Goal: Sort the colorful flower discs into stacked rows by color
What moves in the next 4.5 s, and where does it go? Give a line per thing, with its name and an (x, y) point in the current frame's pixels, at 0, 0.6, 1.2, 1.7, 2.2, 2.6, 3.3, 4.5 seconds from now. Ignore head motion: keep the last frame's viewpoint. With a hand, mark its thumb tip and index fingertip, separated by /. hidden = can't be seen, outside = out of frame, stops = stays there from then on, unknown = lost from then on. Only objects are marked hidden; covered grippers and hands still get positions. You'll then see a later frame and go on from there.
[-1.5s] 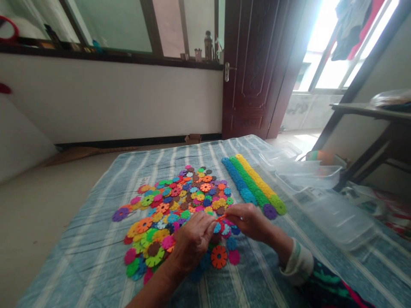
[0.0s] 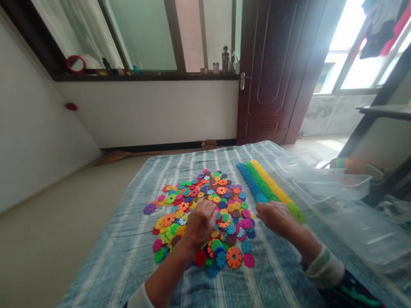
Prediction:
orange flower disc: (222, 190) (219, 189) (217, 193) (247, 211) (267, 207) (266, 209) stops
orange flower disc: (223, 182) (223, 182) (223, 182) (223, 182) (223, 182) (223, 182) (222, 180) (262, 204)
left hand: (215, 209)/(217, 213) (216, 192)/(218, 195) (215, 196)/(221, 195) (242, 212)/(245, 216) (238, 213)/(238, 221) (233, 210)/(235, 213) (219, 186)/(222, 186) (257, 205)/(260, 213)
right hand: (259, 214)/(262, 216) (258, 212)/(261, 214) (253, 210)/(253, 211) (252, 209)/(255, 215) (270, 204)/(270, 208) (270, 214)/(269, 212) (266, 208)/(267, 211) (261, 205)/(262, 208)

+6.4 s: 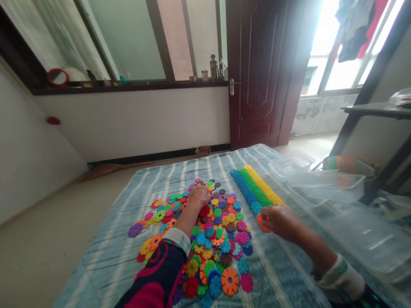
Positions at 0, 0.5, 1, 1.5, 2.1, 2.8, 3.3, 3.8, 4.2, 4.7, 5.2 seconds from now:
orange flower disc: (207, 189) (208, 196) (256, 221) (265, 221) (266, 223) (266, 227) (266, 227) (266, 227) (266, 227) (266, 227) hidden
orange flower disc: hidden hidden hidden hidden hidden hidden (188, 199) (188, 203) (219, 248) (263, 220) (269, 219)
left hand: (208, 195)/(208, 194) (205, 194)/(206, 201) (253, 222)/(254, 231) (233, 221)/(233, 230) (220, 227)/(219, 228) (200, 228)/(199, 226) (191, 203)/(190, 204) (184, 207)/(186, 209) (211, 251)/(215, 257) (216, 252)/(219, 253) (219, 252)/(222, 252)
right hand: (266, 221)/(266, 224) (261, 219)/(261, 221) (259, 222)/(261, 225) (271, 219)/(268, 218) (259, 234)/(261, 236) (236, 253)/(236, 257) (234, 249)/(234, 253) (234, 248)/(235, 255) (228, 251)/(224, 248) (267, 224)/(268, 230) (274, 220)/(269, 219)

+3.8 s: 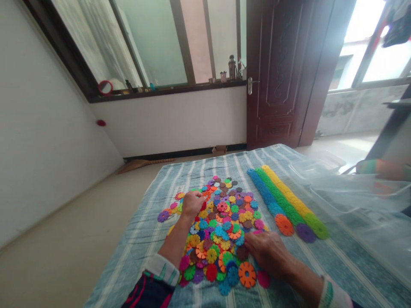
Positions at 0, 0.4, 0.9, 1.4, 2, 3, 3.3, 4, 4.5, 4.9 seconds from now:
orange flower disc: (207, 195) (236, 238) (281, 218) (287, 218) (290, 220) (288, 222) stops
left hand: (204, 199)/(205, 201) (228, 241)/(232, 246) (233, 242)/(236, 243) (236, 242)/(238, 243) (241, 243)/(241, 243) (245, 251)/(244, 241) (242, 252)/(241, 240) (238, 227)/(239, 218) (223, 213)/(219, 218) (225, 210)/(223, 208)
right hand: (249, 242)/(251, 249) (244, 243)/(240, 240) (285, 223)/(285, 229) (293, 220)/(288, 219) (295, 227)/(281, 219) (271, 232)/(268, 230) (262, 240)/(264, 244) (255, 239)/(260, 248) stops

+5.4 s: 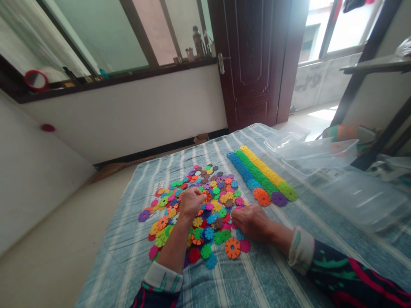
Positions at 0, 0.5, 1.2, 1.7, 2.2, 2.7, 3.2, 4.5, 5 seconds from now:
orange flower disc: (205, 198) (229, 211) (259, 193) (259, 196) (261, 201) stops
left hand: (203, 197)/(202, 198) (226, 214)/(225, 218) (222, 211)/(225, 213) (229, 217)/(231, 221) (225, 220)/(228, 223) (198, 212)/(199, 214) (186, 196)/(190, 190) (189, 200)/(191, 200) (196, 209)/(201, 205)
right hand: (234, 218)/(239, 223) (230, 213)/(228, 210) (268, 197)/(264, 199) (266, 202)/(264, 203) (246, 227)/(247, 230) (238, 234)/(242, 237) stops

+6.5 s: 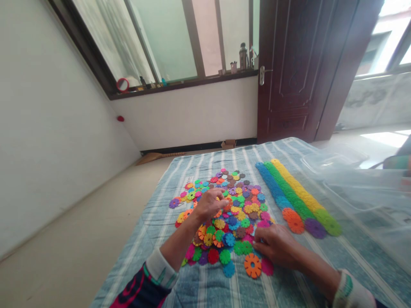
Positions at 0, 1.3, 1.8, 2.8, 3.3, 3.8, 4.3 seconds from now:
orange flower disc: (227, 204) (251, 234) (251, 243) (249, 242) (249, 242) (249, 240) (264, 218)
left hand: (227, 201)/(224, 206) (233, 232)/(232, 218) (242, 245)/(250, 236) (245, 246)/(249, 249) (245, 245)/(248, 249) (246, 246)/(248, 250) (246, 245)/(247, 253)
right hand: (256, 243)/(262, 249) (255, 235)/(263, 243) (255, 244)/(261, 252) (250, 244)/(258, 252) (250, 244)/(254, 251) (252, 243)/(255, 249) (267, 221)/(271, 227)

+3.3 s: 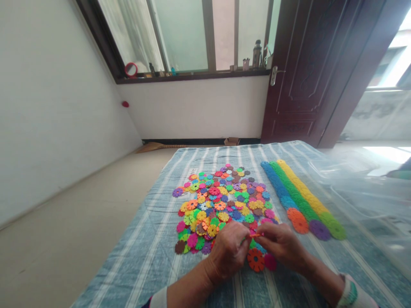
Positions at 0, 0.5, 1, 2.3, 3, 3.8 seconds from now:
orange flower disc: (254, 235) (255, 234) (274, 214) (307, 225) (299, 216) (296, 216)
right hand: (254, 237)/(257, 245) (256, 236)/(258, 243) (275, 216)/(277, 223) (307, 218)/(304, 219) (305, 226)/(298, 218) (298, 232)/(296, 231)

